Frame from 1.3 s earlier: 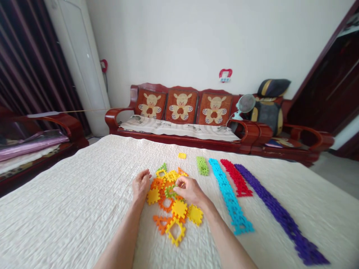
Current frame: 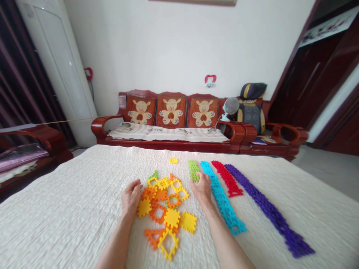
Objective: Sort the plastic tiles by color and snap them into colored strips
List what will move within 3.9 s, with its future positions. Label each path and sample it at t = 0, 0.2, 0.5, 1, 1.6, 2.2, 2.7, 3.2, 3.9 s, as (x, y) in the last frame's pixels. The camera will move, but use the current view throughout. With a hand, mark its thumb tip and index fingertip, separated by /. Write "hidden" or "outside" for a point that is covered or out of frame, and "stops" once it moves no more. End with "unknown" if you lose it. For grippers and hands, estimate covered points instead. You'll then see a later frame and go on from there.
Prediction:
green square frame tile: hidden hidden hidden hidden (172, 207) (172, 205) (187, 185) (189, 191) (195, 188)
right hand: (194, 180)/(197, 173) (195, 179)/(198, 173) (194, 179)/(198, 174) (181, 190)/(178, 190) (169, 207)/(166, 199) (178, 207)/(169, 202) (191, 186)/(187, 183) (196, 185)/(192, 184) (194, 191)/(196, 181)

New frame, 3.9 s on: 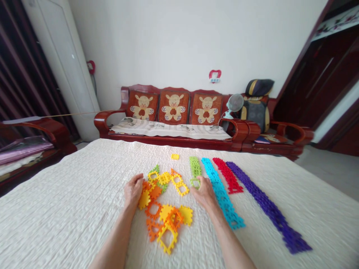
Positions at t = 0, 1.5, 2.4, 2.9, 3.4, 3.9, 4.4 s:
green square frame tile: (195, 183) (196, 176) (196, 176) (196, 176) (196, 176) (196, 176) hidden
green perforated square tile: (163, 187) (163, 187) (163, 185) (168, 182) (170, 190) (171, 190) (198, 173)
right hand: (194, 186)/(196, 176) (183, 178)/(179, 177) (167, 192)/(164, 192) (171, 182)/(169, 185) (171, 181)/(167, 182) (171, 196)/(169, 185) (198, 177)/(197, 167)

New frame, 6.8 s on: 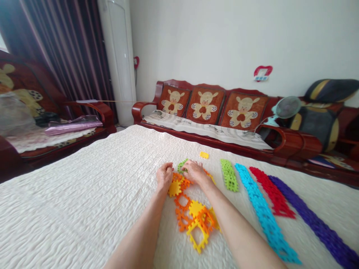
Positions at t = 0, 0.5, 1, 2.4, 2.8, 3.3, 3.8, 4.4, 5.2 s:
green plastic tile: (182, 168) (207, 176) (205, 196) (232, 187) (233, 189) (235, 190) (235, 190) hidden hidden
green triangle tile: (196, 163) (196, 163) (196, 163) (196, 163) (196, 163) (203, 173) (224, 182) (253, 206) (246, 195)
left hand: (169, 168)/(173, 164) (171, 169)/(173, 165) (168, 188)/(174, 181) (166, 185)/(171, 180) (166, 184)/(171, 180) (189, 173)/(187, 168) (202, 180)/(203, 183) (227, 197)/(229, 192) (228, 189)/(228, 185)
right hand: (185, 173)/(183, 172) (216, 178)/(209, 174) (214, 193)/(208, 187) (231, 188)/(239, 183) (231, 186)/(239, 182) (238, 191)/(234, 185) (304, 225)/(294, 217) (308, 235)/(295, 225) (307, 234)/(293, 224)

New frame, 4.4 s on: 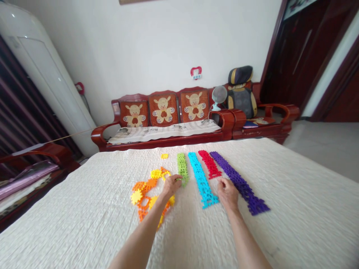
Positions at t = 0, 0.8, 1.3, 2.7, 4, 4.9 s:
yellow square frame tile: hidden hidden hidden (164, 176) (155, 171) (150, 177)
left hand: (178, 182)/(181, 178) (179, 176)/(181, 172) (178, 175)/(182, 171) (140, 186)/(142, 183) (129, 179)/(134, 176) (126, 177)/(131, 173)
right hand: (221, 182)/(217, 180) (220, 182)/(216, 180) (220, 182)/(216, 180) (209, 179)/(209, 177) (154, 174)/(156, 169) (161, 160)/(162, 159)

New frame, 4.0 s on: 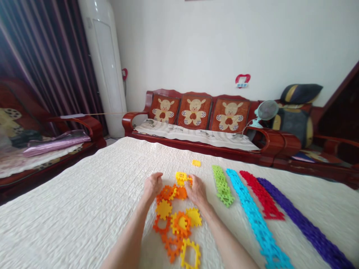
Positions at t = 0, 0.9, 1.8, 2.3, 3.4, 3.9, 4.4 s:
solid yellow square tile: (196, 163) (194, 166) (193, 170) (195, 170) (203, 166) (204, 169) (204, 169)
yellow square frame tile: (188, 179) (181, 185) stops
right hand: (187, 183)/(189, 177) (194, 167)/(194, 166) (191, 173)/(192, 166) (194, 173)/(192, 166) (201, 168)/(202, 163) (190, 175)/(185, 169) (181, 179)/(179, 176)

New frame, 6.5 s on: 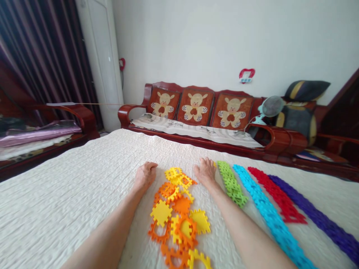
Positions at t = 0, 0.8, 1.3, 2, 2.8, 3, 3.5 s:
yellow square frame tile: (186, 181) (186, 181) (183, 177) (179, 171) (191, 168) (206, 160) (211, 162)
right hand: (197, 166)/(200, 160) (196, 167)/(200, 163) (183, 173)/(178, 167) (181, 175)/(176, 166) (194, 171)/(190, 163) (207, 165)/(203, 156) (213, 166)/(209, 160)

